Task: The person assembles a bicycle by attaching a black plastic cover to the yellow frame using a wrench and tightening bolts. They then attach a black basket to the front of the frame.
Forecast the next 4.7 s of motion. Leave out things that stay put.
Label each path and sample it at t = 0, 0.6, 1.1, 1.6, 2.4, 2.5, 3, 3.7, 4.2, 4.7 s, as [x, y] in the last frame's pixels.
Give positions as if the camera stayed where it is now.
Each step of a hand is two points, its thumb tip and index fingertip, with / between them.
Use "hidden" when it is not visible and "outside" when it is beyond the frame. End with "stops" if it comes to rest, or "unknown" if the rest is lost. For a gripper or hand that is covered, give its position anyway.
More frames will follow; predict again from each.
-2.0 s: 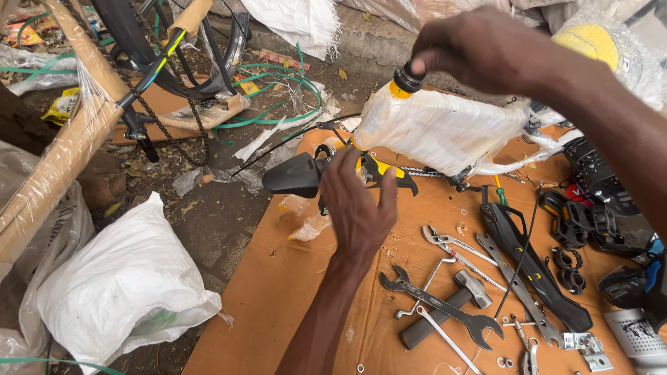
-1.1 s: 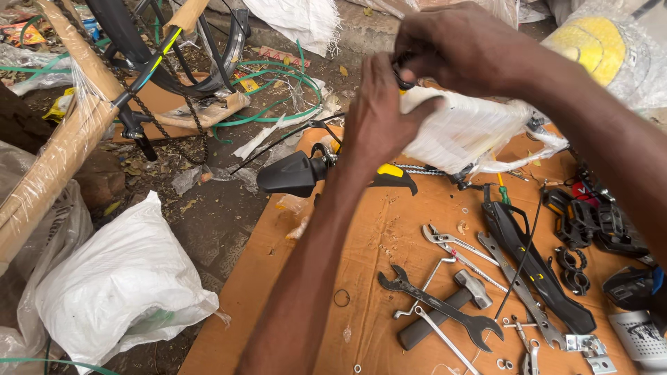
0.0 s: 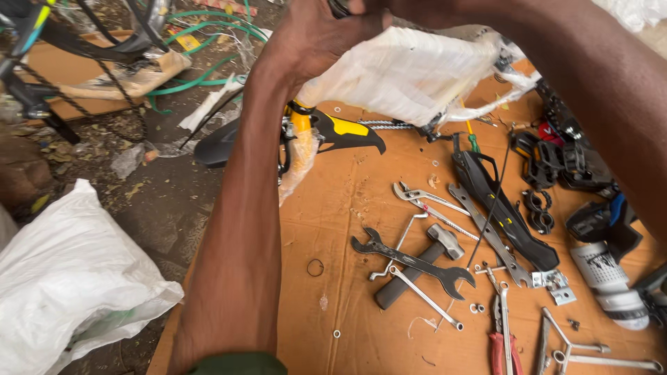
silver slip-joint pliers: [427, 197] [427, 197] [427, 197] [427, 197] [427, 197] [427, 197] [427, 197] [436, 225] [527, 194] [494, 232]
small black lock nut: hidden hidden [366, 29] [367, 32] [403, 190] [406, 202] [417, 248] [417, 261] stops
black threaded headset cup: [340, 8] hidden hidden [366, 44] stops
yellow bicycle fork with black mudguard: [300, 127] [300, 127] [300, 127] [300, 127] [300, 127] [300, 127] [319, 159] [313, 150] [325, 142] [325, 142]
left hand: [376, 25]/[362, 16] [398, 44]/[385, 46] [394, 29]/[369, 28] [397, 38]/[365, 29] [395, 61]/[347, 18] [350, 103]/[316, 72] [314, 183]/[290, 169] [322, 180]/[292, 182] [347, 224]/[328, 218] [404, 253]/[416, 267]
right hand: [366, 21]/[374, 21] [371, 24]/[384, 21] [360, 18]/[375, 8] [365, 30]/[372, 19] [376, 62]/[383, 53] [400, 150]/[381, 140] [421, 264]/[417, 255] [448, 244]/[452, 224] [486, 217]/[485, 209] [449, 237]/[441, 224]

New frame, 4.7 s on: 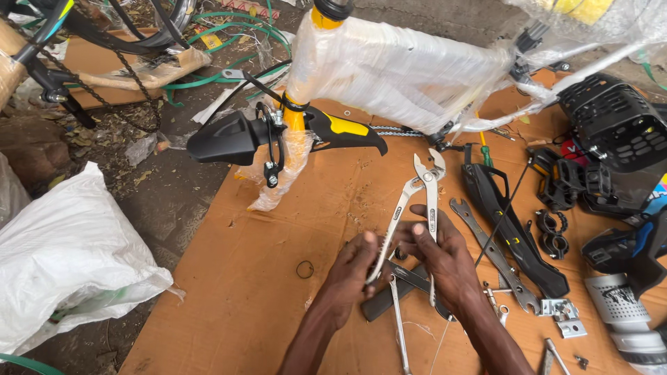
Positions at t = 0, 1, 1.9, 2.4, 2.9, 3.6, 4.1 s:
silver slip-joint pliers: [417, 214] [395, 252] [364, 83] [349, 65] [235, 37] [344, 68] [221, 38]
black threaded headset cup: [332, 7] [332, 7] [317, 13] [312, 8] outside [308, 7] outside
yellow bicycle fork with black mudguard: [295, 128] [278, 132] [278, 127] [273, 120] [270, 106] [269, 117] [252, 111]
left hand: [373, 242]/[385, 256] [300, 175]/[245, 110] [302, 129]/[251, 99] [290, 121]/[251, 100] [289, 123]/[254, 108] [294, 117]/[256, 104] [295, 118]/[258, 112]
right hand: [418, 226]/[412, 213] [401, 284]/[392, 264] [401, 102]/[351, 98] [398, 81]/[350, 114] [265, 67]/[238, 99] [390, 66]/[357, 121] [225, 36]/[218, 85]

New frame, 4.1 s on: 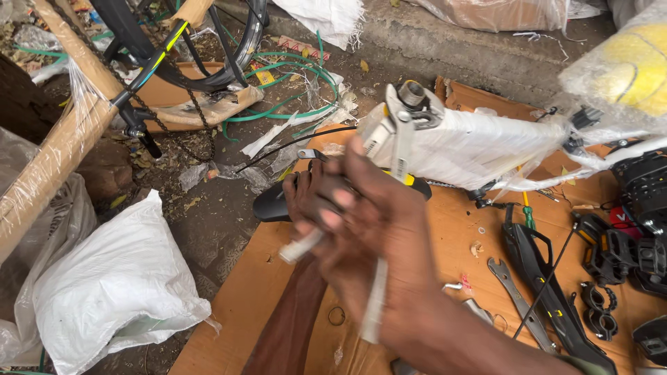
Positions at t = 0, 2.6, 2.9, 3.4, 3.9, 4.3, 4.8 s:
silver slip-joint pliers: [380, 172] [404, 368] stops
black plastic basket: [643, 191] [546, 11] [304, 54] [275, 47] [305, 48] [303, 97] [319, 60]
black threaded headset cup: [411, 102] [397, 107] stops
yellow bicycle fork with black mudguard: [339, 177] [337, 195] stops
left hand: [369, 179]/[335, 169] [337, 225]/[305, 165] [263, 87]/outside [327, 127]/outside [328, 109]/[232, 2] [323, 113]/[286, 71] [327, 104]/[258, 16]
right hand: [355, 139]/[338, 178] outside outside [260, 20]/[281, 11] unknown

